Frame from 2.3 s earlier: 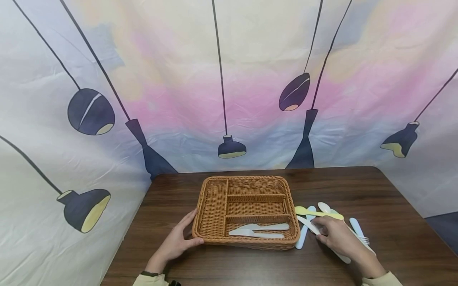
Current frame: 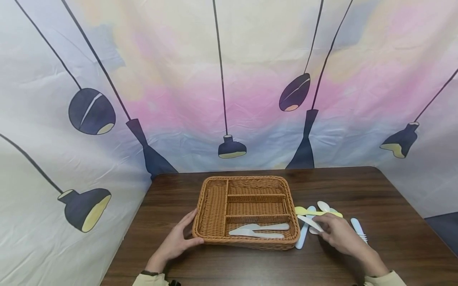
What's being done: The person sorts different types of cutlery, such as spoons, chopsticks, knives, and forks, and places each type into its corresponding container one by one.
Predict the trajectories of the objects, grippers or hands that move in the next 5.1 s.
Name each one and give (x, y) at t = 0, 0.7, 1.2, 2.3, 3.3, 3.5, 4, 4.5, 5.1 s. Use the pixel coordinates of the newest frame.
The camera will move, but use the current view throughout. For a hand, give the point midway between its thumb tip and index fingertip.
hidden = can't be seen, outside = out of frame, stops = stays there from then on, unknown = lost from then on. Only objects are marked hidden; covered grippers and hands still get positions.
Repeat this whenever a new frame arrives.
white plastic knife: (322, 231) (317, 223) (307, 214) (290, 210) (278, 209) (276, 210) (274, 210) (271, 209) (269, 212)
right hand: (311, 227) (305, 220) (295, 212) (278, 207) (265, 205) (263, 206) (261, 206) (258, 207) (255, 209)

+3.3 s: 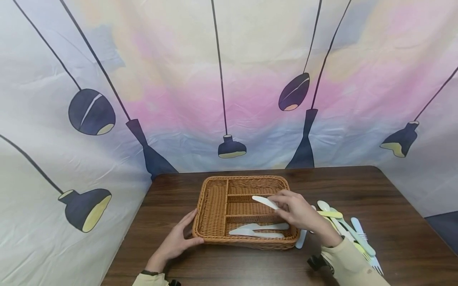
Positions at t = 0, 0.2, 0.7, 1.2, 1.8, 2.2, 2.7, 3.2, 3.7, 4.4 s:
white plastic knife: (278, 208) (276, 209) (274, 209) (271, 209) (268, 211) (266, 213) (265, 215) (262, 230) stops
right hand: (265, 205) (263, 206) (260, 205) (258, 206) (255, 209) (253, 211) (252, 214) (250, 215) (251, 212) (255, 212)

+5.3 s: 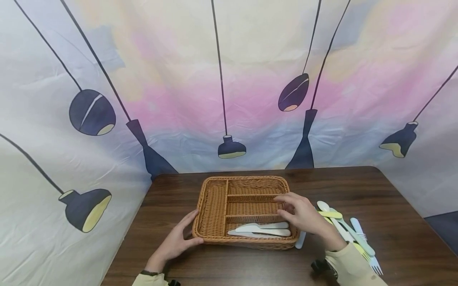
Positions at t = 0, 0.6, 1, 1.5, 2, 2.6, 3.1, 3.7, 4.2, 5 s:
right hand: (269, 206) (287, 201) (294, 200) (301, 198) (303, 203) (304, 206) (302, 208) (301, 210) (300, 210) (301, 214)

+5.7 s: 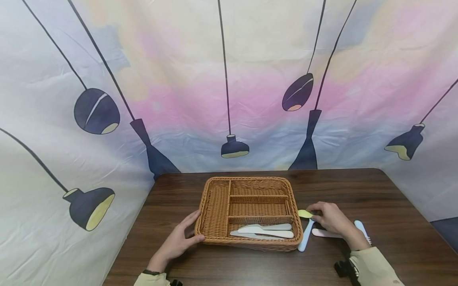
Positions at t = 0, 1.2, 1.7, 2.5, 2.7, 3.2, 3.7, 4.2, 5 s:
yellow plastic spoon: (321, 217) (322, 212) (322, 208) (316, 204) (313, 203) (307, 203) (302, 202) (294, 203) (285, 203)
right hand: (305, 216) (309, 209) (309, 205) (302, 201) (300, 200) (293, 201) (287, 200) (278, 200) (268, 202)

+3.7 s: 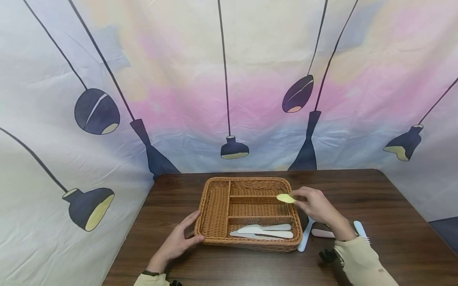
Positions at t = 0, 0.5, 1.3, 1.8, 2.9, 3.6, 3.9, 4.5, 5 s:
yellow plastic spoon: (301, 203) (294, 203) (284, 204) (280, 204) (275, 202) (271, 203) (270, 202) (267, 202) (256, 215)
right hand: (286, 201) (278, 201) (268, 202) (264, 202) (257, 201) (253, 201) stops

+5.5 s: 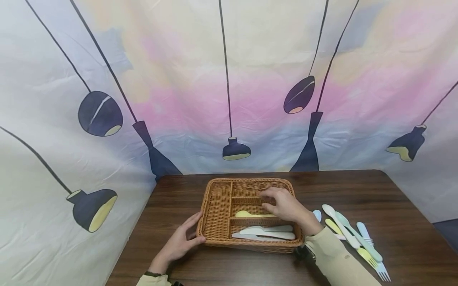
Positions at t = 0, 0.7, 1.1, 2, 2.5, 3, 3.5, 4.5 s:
right hand: (254, 201) (268, 202) (273, 201) (287, 203) (291, 206) (296, 206) (298, 209) (298, 211)

